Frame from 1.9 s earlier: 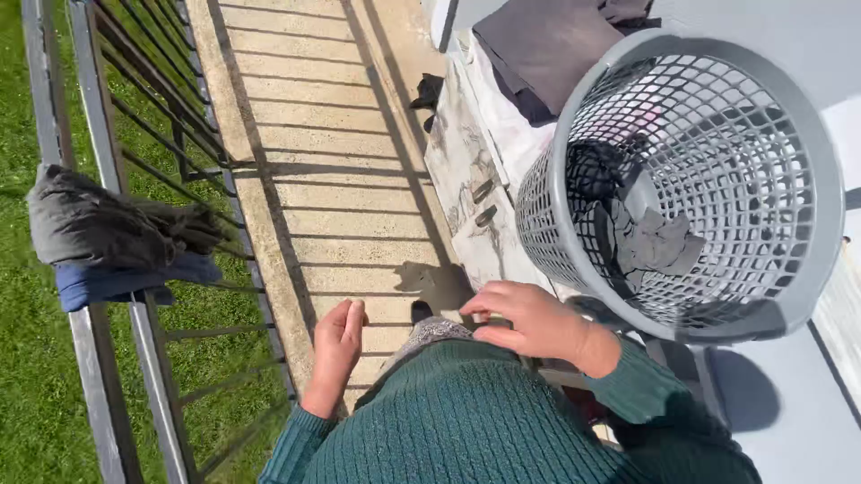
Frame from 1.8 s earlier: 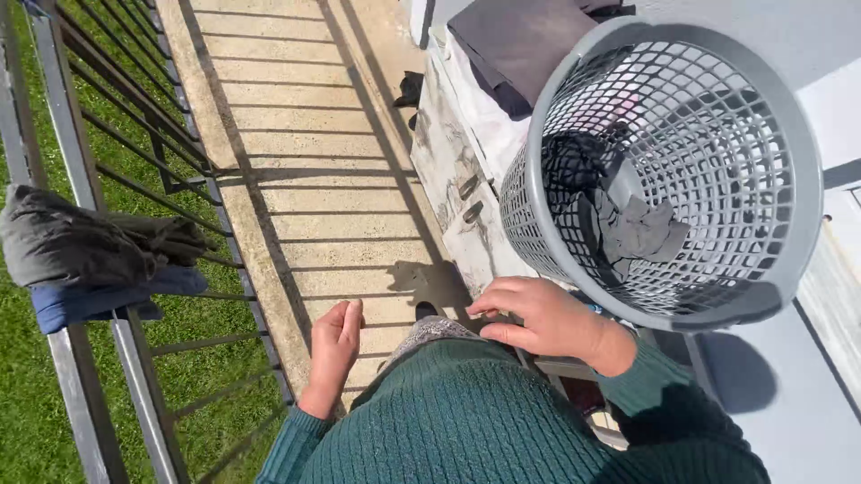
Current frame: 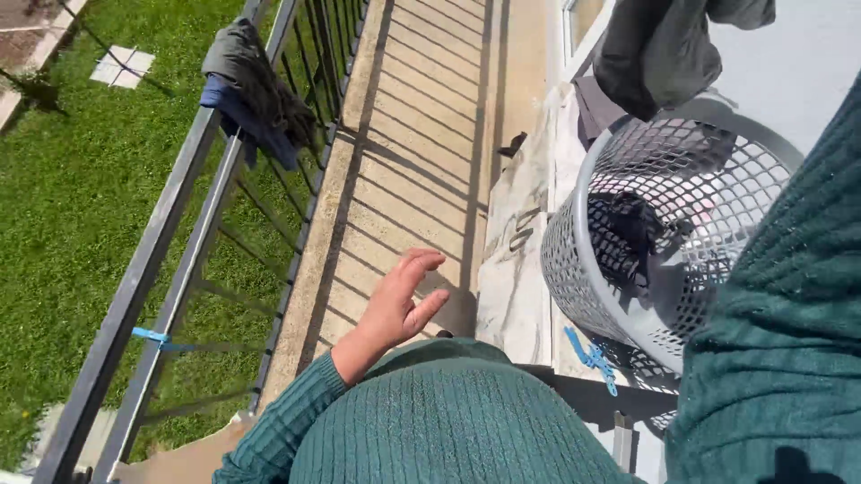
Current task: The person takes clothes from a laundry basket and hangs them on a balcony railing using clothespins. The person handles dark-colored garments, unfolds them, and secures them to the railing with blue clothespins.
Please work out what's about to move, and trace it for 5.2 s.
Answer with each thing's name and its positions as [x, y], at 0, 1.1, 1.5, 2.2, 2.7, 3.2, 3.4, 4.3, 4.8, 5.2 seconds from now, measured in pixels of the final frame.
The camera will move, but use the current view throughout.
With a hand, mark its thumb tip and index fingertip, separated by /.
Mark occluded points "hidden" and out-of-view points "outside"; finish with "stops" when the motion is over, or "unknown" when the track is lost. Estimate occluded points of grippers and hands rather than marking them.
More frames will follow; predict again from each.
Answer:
gray garment: [666, 47] [306, 307] [320, 292] [420, 190] [387, 182] [325, 286] [331, 309] [329, 323] [327, 319] [327, 278]
left hand: [445, 294]/[442, 257] [290, 306]/[287, 289] [332, 306]/[316, 286] [344, 342]/[338, 343] [280, 360]/[267, 342] [285, 316]/[283, 307] [337, 291]/[334, 272] [323, 319]/[331, 307] [332, 320]/[332, 315] [305, 364]/[308, 343]
right hand: outside [375, 289]/[351, 256] [346, 282]/[334, 280] [478, 76]/[461, 72] [507, 24]/[512, 13] [406, 168]/[395, 133] [362, 292]/[339, 273] [336, 269]/[332, 280] [345, 288]/[350, 270] [343, 192]/[367, 179]

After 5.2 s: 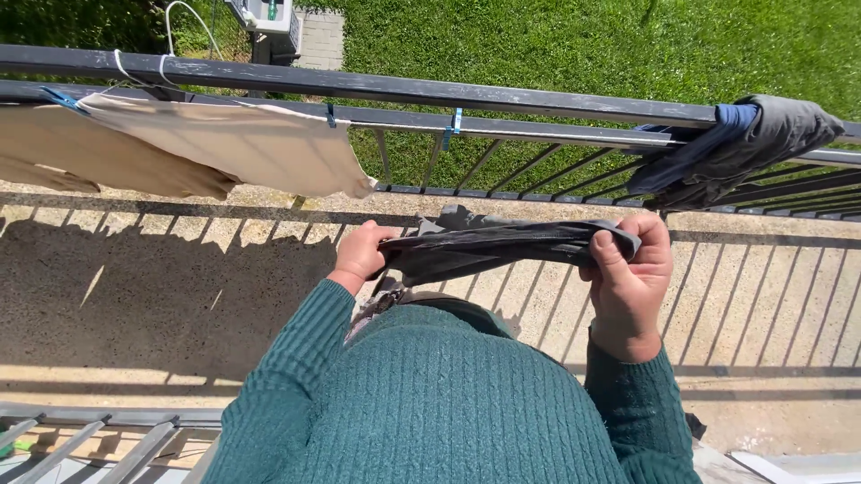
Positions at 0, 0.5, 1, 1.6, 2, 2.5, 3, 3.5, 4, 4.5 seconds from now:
gray garment: [498, 245] [511, 218] [505, 210] [473, 218] [455, 214] [389, 247] [426, 221] [412, 242] [460, 228] [393, 242]
blue clothespin: [447, 137] [447, 137] [447, 137] [447, 137] [447, 137] [447, 137] [447, 137] [447, 137] [447, 137] [396, 205]
light blue clothespin: [457, 120] [457, 120] [457, 120] [457, 120] [457, 120] [457, 120] [457, 120] [454, 158] hidden hidden
left hand: [374, 247]/[393, 240] [335, 201]/[340, 192] [336, 158]/[344, 149] [311, 217]/[321, 202] [304, 254]/[308, 234] [314, 245]/[323, 236] [390, 229]/[391, 219] [387, 239]/[388, 234] [374, 238]/[375, 232] [375, 237]/[377, 229]
right hand: [602, 229]/[623, 244] [673, 205]/[703, 210] [687, 204]/[704, 209] [632, 226]/[642, 204] [608, 194]/[614, 190] [422, 191]/[423, 181] [455, 214]/[467, 211] [418, 227]/[424, 214] [527, 216]/[532, 195] [403, 240]/[413, 235]

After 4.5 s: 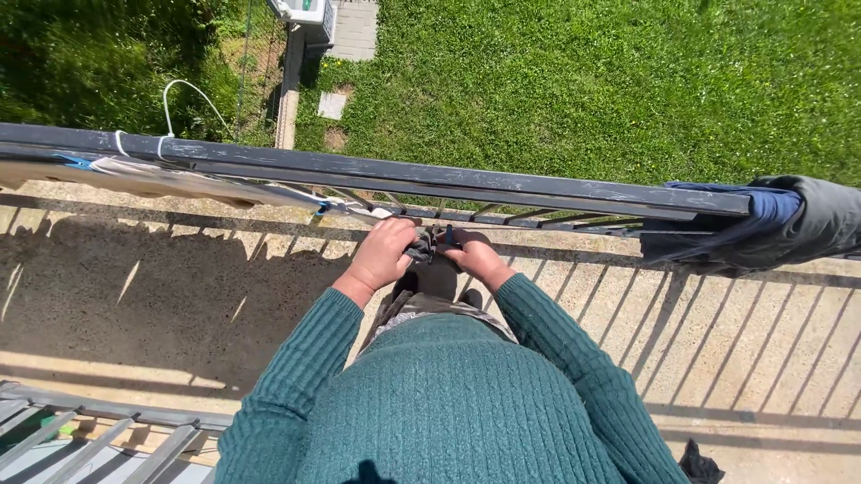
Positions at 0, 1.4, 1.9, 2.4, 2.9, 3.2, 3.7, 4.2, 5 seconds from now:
gray garment: [426, 255] [379, 195] [330, 202] [295, 192] [355, 198] [320, 195] [322, 191] [376, 165] [428, 185]
blue clothespin: [448, 237] [581, 197] [377, 184] [370, 184] [470, 177] [345, 181] [359, 184] [477, 212] [518, 208]
dark blue clothespin: [323, 208] [323, 208] [323, 208] [446, 197] [534, 211] [393, 194] hidden hidden [223, 170]
left hand: [410, 251]/[412, 243] [344, 188]/[357, 183] [357, 196]/[363, 191] [358, 195]/[367, 187] [359, 185]/[358, 187] [364, 198]/[357, 195] [362, 202]/[360, 196] [451, 262]/[460, 208] [476, 221]/[479, 213]
right hand: [436, 253]/[445, 247] [597, 220]/[602, 215] [418, 202]/[419, 181] [445, 187]/[436, 181] [538, 196]/[536, 180] [392, 189]/[385, 177] [380, 193]/[375, 182] [465, 242]/[470, 231] [495, 233]/[502, 203]

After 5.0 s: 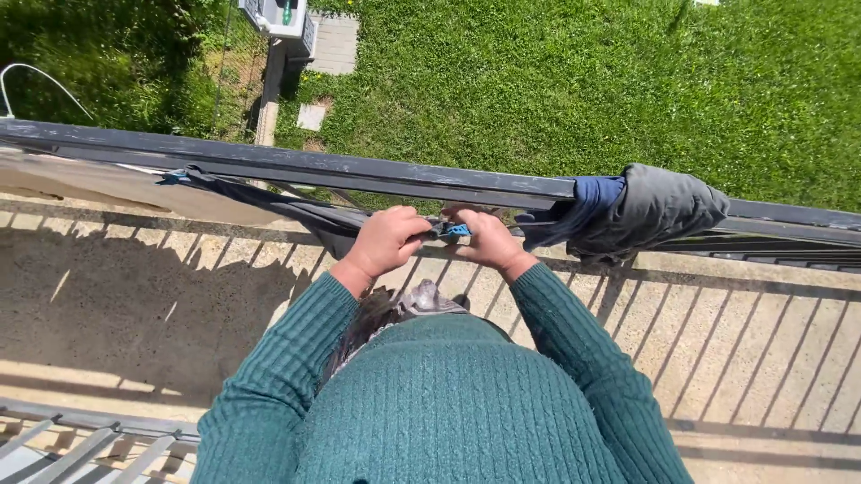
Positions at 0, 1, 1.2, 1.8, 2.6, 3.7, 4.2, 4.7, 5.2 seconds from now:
gray garment: [316, 218] [286, 224] [282, 231] [283, 230] [224, 224] stops
charcoal gray garment: [657, 210] [657, 210] [657, 210] [657, 210] [642, 209] [669, 333] [562, 314] [532, 386] [441, 407]
navy blue garment: [579, 208] [579, 208] [579, 208] [579, 208] [579, 208] [572, 245] [772, 275] [757, 264] [757, 264]
blue clothespin: [456, 230] [435, 214] [423, 227] [380, 231] [319, 237] stops
pink clothespin: hidden hidden hidden hidden hidden hidden hidden [396, 231] [431, 223]
left hand: [424, 241]/[426, 232] [429, 249]/[427, 244] [430, 246]/[426, 236] [432, 244]/[425, 234] [434, 242]/[432, 229] [419, 279]/[443, 245] [385, 301]/[406, 266] [472, 422]/[488, 412] [425, 405]/[442, 393]
right hand: [445, 252]/[452, 222] [453, 223]/[463, 222] [463, 237]/[476, 224] [445, 227]/[452, 219] [592, 222]/[615, 226] [533, 247]/[542, 244] [716, 230]/[724, 209] [729, 263]/[744, 268] [441, 242]/[441, 221]

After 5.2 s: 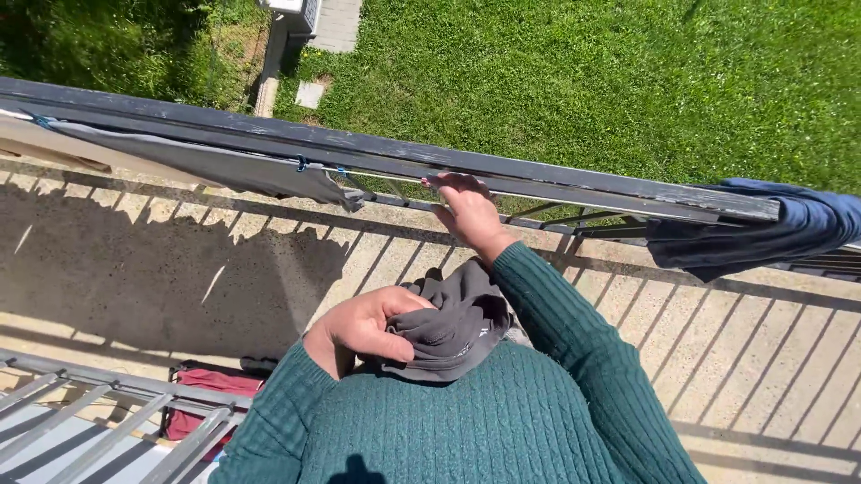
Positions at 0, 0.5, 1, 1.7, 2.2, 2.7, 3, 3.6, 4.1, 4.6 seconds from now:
charcoal gray garment: [451, 323] [394, 299] [379, 227] [430, 260] [409, 219] [428, 251] [428, 231] [413, 232] [339, 299] [378, 261]
light blue clothespin: [342, 172] [342, 172] [342, 172] [342, 172] [342, 172] [342, 172] [342, 172] [342, 172] [311, 149] [348, 262]
pink clothespin: [428, 181] [451, 202] [453, 196] [456, 221] [491, 222] [532, 199] [569, 211] hidden hidden hidden
left hand: [418, 361]/[436, 350] [412, 297]/[399, 310] [418, 226]/[430, 200] [431, 226]/[438, 216] [423, 221]/[431, 213] [417, 223]/[426, 212] [413, 225]/[419, 215] [411, 236]/[415, 221] [358, 293]/[354, 288] [390, 279]/[384, 255]
right hand: [435, 209]/[436, 188] [451, 206]/[454, 186] [540, 211]/[543, 206] [451, 239]/[451, 232] [482, 236]/[482, 232] [527, 230]/[540, 224] [574, 214]/[580, 218] [476, 212]/[472, 206] [386, 187]/[396, 177] [433, 250]/[433, 242]

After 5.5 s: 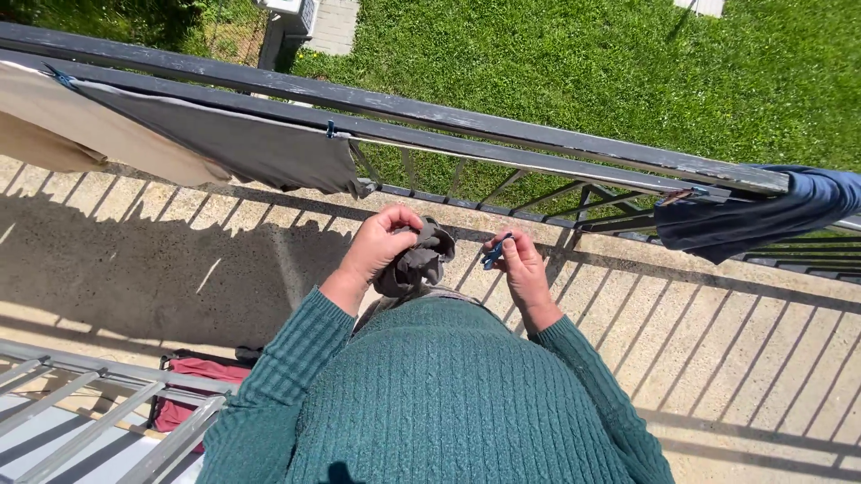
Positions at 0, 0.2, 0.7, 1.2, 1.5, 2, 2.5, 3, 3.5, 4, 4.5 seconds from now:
charcoal gray garment: [420, 255] [417, 252] [452, 264] [497, 234] [559, 234] [622, 262] [487, 267] [481, 270] [476, 247] [490, 251] [551, 246]
light blue clothespin: [494, 253] [498, 271] hidden hidden hidden hidden [653, 296] [569, 298] [573, 281] [627, 281] [787, 276]
left hand: [417, 238]/[422, 224] [419, 241]/[423, 221] [430, 330]/[434, 325] [471, 271]/[471, 253] [466, 247]/[463, 233] [402, 270]/[406, 266] [473, 275]/[491, 243] [481, 254]/[487, 247] [458, 215]/[461, 211] [473, 262]/[481, 223] [380, 227]/[391, 223]
right hand: [507, 237]/[498, 236] [504, 248]/[494, 247] [492, 222]/[466, 225] [541, 188]/[515, 179] [654, 202]/[627, 181] [824, 277]/[824, 230] [606, 282]/[614, 262] [515, 269]/[484, 252] [515, 231]/[506, 230] [536, 230]/[539, 231] [732, 219]/[737, 228]

